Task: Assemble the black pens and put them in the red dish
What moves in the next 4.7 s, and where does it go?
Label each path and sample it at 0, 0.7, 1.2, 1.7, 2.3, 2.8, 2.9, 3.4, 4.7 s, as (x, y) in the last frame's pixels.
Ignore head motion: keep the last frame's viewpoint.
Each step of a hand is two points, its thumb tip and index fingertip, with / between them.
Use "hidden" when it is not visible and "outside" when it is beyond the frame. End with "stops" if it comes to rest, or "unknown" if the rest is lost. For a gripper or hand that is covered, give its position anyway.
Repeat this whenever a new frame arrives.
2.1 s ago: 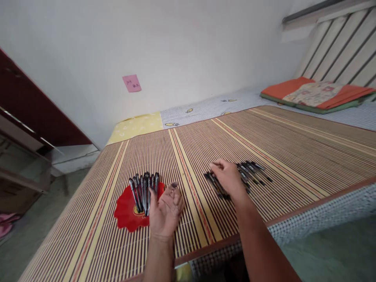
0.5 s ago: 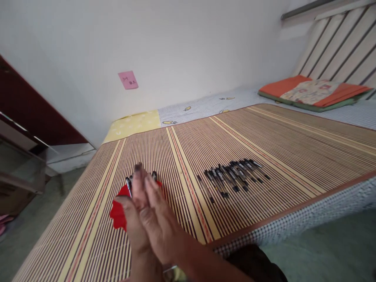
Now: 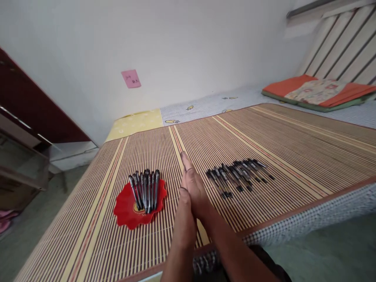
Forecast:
clear pen barrel with black grip: hidden hidden hidden (207, 181) (179, 190) (179, 187) (179, 187) (167, 185) (183, 186)
black ink refill with tip: hidden hidden hidden hidden hidden (211, 177) (211, 177) (191, 169) (202, 173)
left hand: (178, 185)/(185, 172) (156, 185)/(175, 171) (158, 178)/(183, 173) (177, 180)/(183, 181) (181, 184)/(181, 183) (181, 182)/(184, 178) (181, 182)/(184, 179) (181, 182)/(180, 179) (192, 184)/(194, 183)
right hand: (185, 169)/(180, 153) (172, 180)/(163, 163) (212, 173)/(212, 174) (215, 186)/(215, 185) (192, 185)/(191, 186) (219, 182)/(217, 182) (219, 184)/(217, 183) (193, 175)/(193, 176) (205, 157)/(204, 158)

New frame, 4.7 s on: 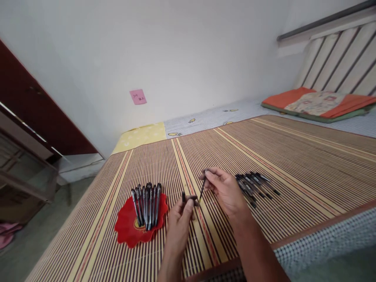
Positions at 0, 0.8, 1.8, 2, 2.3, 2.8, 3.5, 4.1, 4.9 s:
clear pen barrel with black grip: (184, 201) (189, 205) (192, 208) (193, 208) (190, 211) (193, 211) (187, 208) (193, 212) (192, 213)
black ink refill with tip: (202, 188) (210, 175) (206, 183) (201, 184) (194, 188) (194, 189) (185, 187) (194, 190) (194, 192)
right hand: (204, 172)/(203, 173) (220, 164)/(220, 166) (213, 169)/(209, 167) (204, 175)/(200, 174) (195, 186)/(191, 185) (196, 184)/(187, 182) (195, 186)/(185, 182) (194, 188)/(185, 185) (193, 190)/(190, 187)

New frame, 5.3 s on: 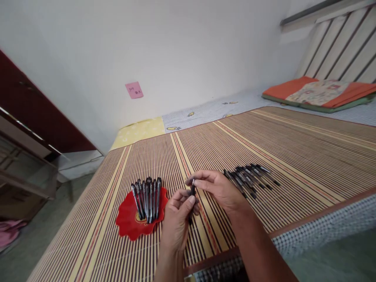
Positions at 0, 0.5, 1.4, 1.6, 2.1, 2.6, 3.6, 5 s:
clear pen barrel with black grip: (191, 205) (186, 202) (181, 205) (182, 206) (187, 206) (192, 200) (191, 202) (139, 206)
black and clear pen cap: hidden hidden (201, 185) (199, 186) (208, 165) (202, 172) (194, 182) (135, 192)
left hand: (197, 197)/(191, 194) (192, 193)/(188, 193) (182, 189)/(182, 191) (185, 190)/(183, 192) (191, 192)/(190, 193) (195, 193)/(195, 195) (193, 192)/(192, 194) (135, 197)/(138, 198)
right hand: (193, 183)/(189, 181) (202, 172)/(197, 169) (204, 189)/(201, 187) (202, 189)/(198, 188) (208, 167)/(209, 165) (203, 173)/(202, 170) (193, 186)/(193, 183) (207, 165)/(209, 169)

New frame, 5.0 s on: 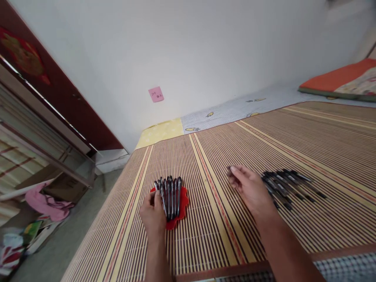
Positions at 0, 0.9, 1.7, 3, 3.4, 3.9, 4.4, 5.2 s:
clear pen barrel with black grip: hidden (247, 195) (212, 203) (204, 198) (202, 196) (203, 196) (210, 199) (214, 203)
black ink refill with tip: hidden hidden hidden (236, 187) (218, 183) (211, 183) (223, 191) (236, 181)
left hand: (157, 192)/(159, 193) (205, 197)/(207, 215) (215, 198)/(216, 204) (214, 200)/(211, 203) (215, 200)/(213, 196) (215, 202)/(213, 203) (226, 208)/(223, 209) (217, 199)/(222, 197)
right hand: (229, 166)/(231, 170) (246, 185)/(245, 188) (214, 203)/(218, 208) (243, 197)/(246, 197) (219, 187)/(220, 190) (211, 189)/(214, 191) (229, 173)/(222, 173) (241, 167)/(240, 167)

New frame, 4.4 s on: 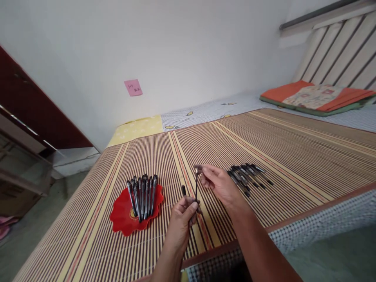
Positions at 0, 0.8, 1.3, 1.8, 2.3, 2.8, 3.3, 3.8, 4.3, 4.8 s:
clear pen barrel with black grip: (184, 195) (188, 199) (192, 201) (191, 205) (191, 207) (189, 209) (186, 206) (190, 210) stops
black ink refill with tip: (196, 186) (208, 177) (208, 173) (207, 178) (195, 184) (190, 188) (186, 185) (191, 187) stops
left hand: (198, 202)/(196, 204) (190, 195)/(196, 193) (197, 198)/(200, 193) (197, 200)/(200, 194) (194, 199)/(198, 198) (191, 200)/(194, 200) (189, 198)/(191, 198) (192, 199)/(195, 198) stops
right hand: (201, 169)/(196, 170) (212, 163)/(212, 163) (217, 159)/(217, 160) (213, 162)/(211, 160) (195, 179)/(191, 178) (189, 187)/(189, 187) (194, 178)/(187, 180) (189, 189)/(188, 186) (190, 188)/(188, 185) (190, 186)/(188, 183)

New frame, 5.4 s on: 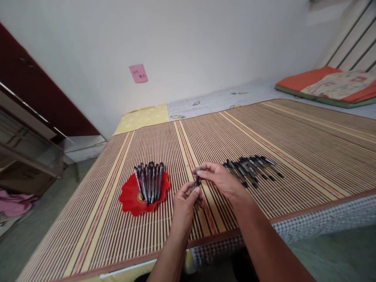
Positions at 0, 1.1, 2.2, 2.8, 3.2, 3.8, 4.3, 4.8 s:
clear pen barrel with black grip: (196, 193) (202, 195) (195, 191) (200, 190) (199, 189) (201, 191) (203, 190) (203, 188)
black and clear pen cap: hidden hidden hidden (219, 166) (213, 171) (213, 158) (210, 160) (205, 165)
left hand: (202, 186)/(200, 184) (203, 190)/(203, 192) (204, 191)/(199, 190) (204, 190)/(205, 187) (202, 189)/(203, 186) (206, 191)/(204, 187) stops
right hand: (197, 172)/(195, 171) (199, 169)/(197, 171) (216, 155)/(214, 154) (220, 169)/(218, 166) (214, 174)/(211, 170) (213, 159)/(214, 155) (211, 159)/(212, 156) (205, 165)/(203, 162)

